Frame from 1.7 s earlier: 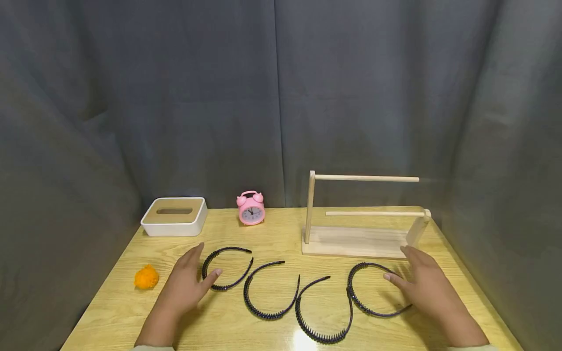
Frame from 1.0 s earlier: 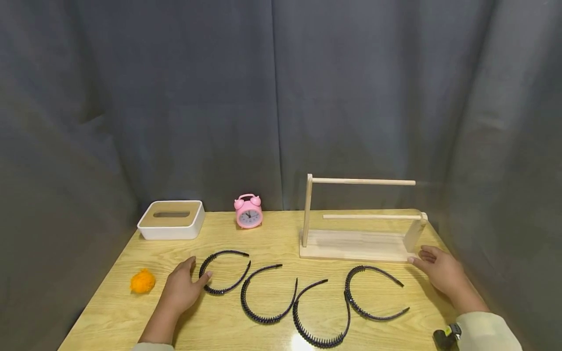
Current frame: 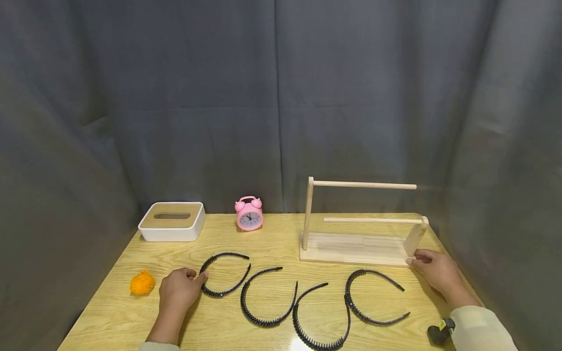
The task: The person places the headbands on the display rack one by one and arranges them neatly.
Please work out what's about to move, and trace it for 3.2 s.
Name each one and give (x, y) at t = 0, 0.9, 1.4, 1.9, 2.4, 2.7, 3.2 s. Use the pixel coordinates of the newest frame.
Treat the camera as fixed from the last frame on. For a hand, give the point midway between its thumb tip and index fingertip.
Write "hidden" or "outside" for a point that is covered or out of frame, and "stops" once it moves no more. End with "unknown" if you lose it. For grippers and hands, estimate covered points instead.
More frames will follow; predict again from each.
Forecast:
black toothed headband: (203, 276) (200, 280) (191, 275) (199, 267) (211, 258) (225, 249) (268, 222)
left hand: (208, 267) (205, 272) (201, 262) (209, 252) (222, 244) (234, 240) (273, 211)

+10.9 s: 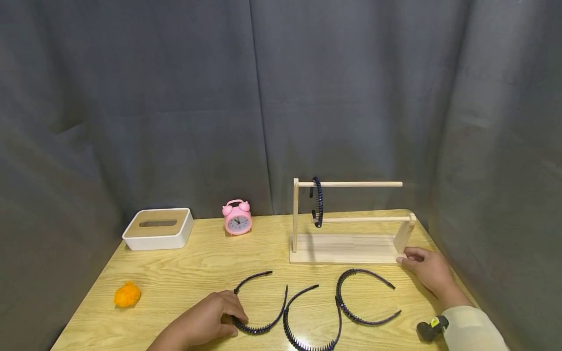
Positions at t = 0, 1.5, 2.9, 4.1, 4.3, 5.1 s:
black toothed headband: (241, 326) (247, 284) (339, 209) (343, 200) stops
left hand: (249, 319) (256, 269) (338, 228) (344, 195) (344, 196) (346, 206)

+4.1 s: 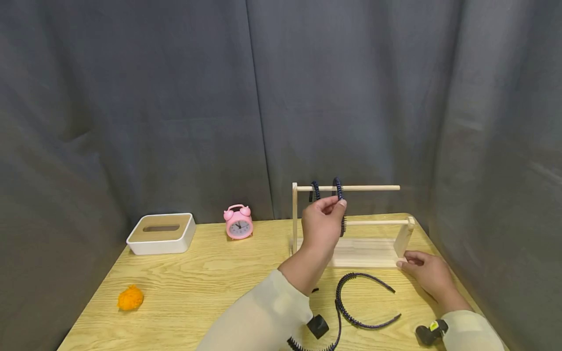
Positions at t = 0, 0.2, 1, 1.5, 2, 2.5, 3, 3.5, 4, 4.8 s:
left hand: (341, 198) (341, 199) (344, 209) (345, 217) (344, 219) (343, 219) (343, 219) (345, 215) (342, 217) (340, 216)

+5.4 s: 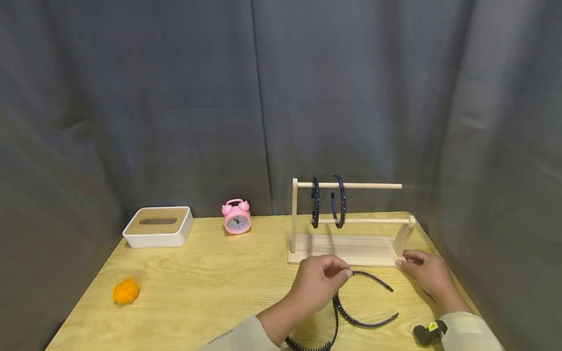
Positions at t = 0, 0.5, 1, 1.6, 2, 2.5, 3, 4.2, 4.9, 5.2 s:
black toothed headband: (301, 348) (301, 348) (300, 347) (293, 347) (355, 327) (391, 244) (391, 217) (380, 198) (377, 206) (377, 205)
left hand: (348, 264) (299, 301) (301, 337) (292, 341) (343, 323) (389, 258) (388, 232) (379, 210) (376, 219) (376, 219)

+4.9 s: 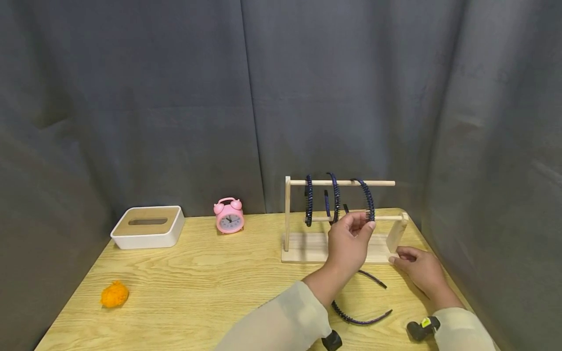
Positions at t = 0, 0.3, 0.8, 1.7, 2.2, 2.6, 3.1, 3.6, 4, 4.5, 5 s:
left hand: (369, 217) (370, 217) (370, 220) (370, 194) (365, 188) (366, 198) (367, 210) (361, 216) stops

